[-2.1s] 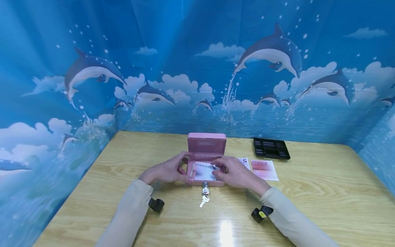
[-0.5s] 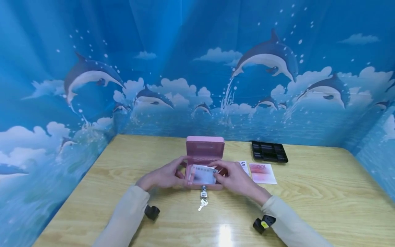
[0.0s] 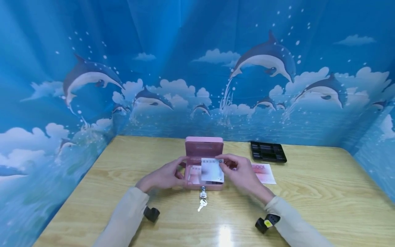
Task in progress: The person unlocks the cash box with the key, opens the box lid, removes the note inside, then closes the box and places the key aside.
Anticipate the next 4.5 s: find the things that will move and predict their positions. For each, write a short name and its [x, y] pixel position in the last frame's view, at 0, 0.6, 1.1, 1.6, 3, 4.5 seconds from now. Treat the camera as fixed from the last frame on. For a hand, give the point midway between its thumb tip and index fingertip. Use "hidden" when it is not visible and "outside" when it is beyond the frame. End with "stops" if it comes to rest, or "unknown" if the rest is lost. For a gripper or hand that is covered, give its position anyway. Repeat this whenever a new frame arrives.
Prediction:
pale blue folded banknote: [212, 170] [220, 170] [227, 171] [233, 171] [273, 173] [287, 176]
right hand: [217, 162] [224, 161] [232, 162] [239, 162] [278, 163] [289, 170]

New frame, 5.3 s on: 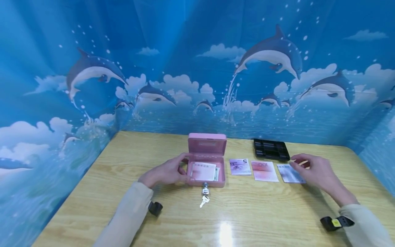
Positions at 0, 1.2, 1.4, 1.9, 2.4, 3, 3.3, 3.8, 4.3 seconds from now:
right hand: [290, 163] [255, 162] [249, 162] [233, 163] [218, 166] [209, 168] [211, 167] [209, 169] [211, 165]

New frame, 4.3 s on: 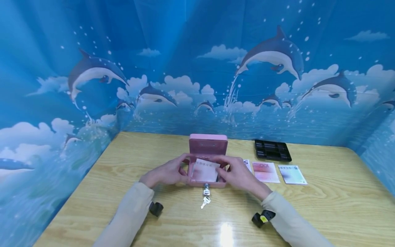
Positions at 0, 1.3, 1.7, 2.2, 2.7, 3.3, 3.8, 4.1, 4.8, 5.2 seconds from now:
pink folded banknote: [206, 170] [231, 163] [245, 163] [260, 166] [277, 166] [298, 168] [309, 170] [317, 173] [321, 177] [320, 177]
right hand: [212, 166] [239, 155] [254, 155] [269, 158] [288, 157] [308, 157] [316, 159] [323, 162] [325, 169] [322, 171]

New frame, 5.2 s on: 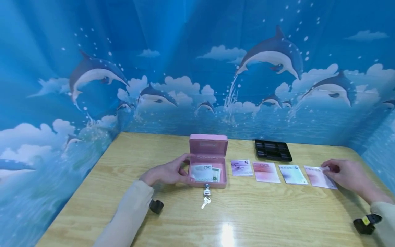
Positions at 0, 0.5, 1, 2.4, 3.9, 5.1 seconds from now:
right hand: [323, 170] [323, 166] [299, 162] [251, 169] [212, 167] [207, 167]

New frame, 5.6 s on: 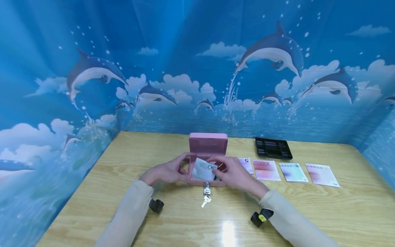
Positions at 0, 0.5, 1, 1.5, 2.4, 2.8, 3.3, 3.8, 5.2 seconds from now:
green 50 banknote: [204, 169] [208, 166] [215, 165] [229, 164] [245, 177] [248, 188] [245, 195] stops
right hand: [209, 168] [214, 161] [221, 158] [236, 157] [251, 170] [252, 181] [249, 189] [249, 187] [236, 173]

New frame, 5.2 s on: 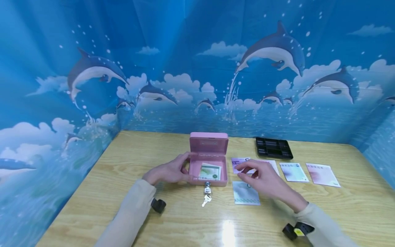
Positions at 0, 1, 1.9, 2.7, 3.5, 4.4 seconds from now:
small olive-green banknote: [210, 172] [210, 172] [210, 172] [212, 174] [218, 168] [239, 170]
right hand: [236, 173] [214, 168] [215, 168] [213, 173] [220, 163] [242, 165]

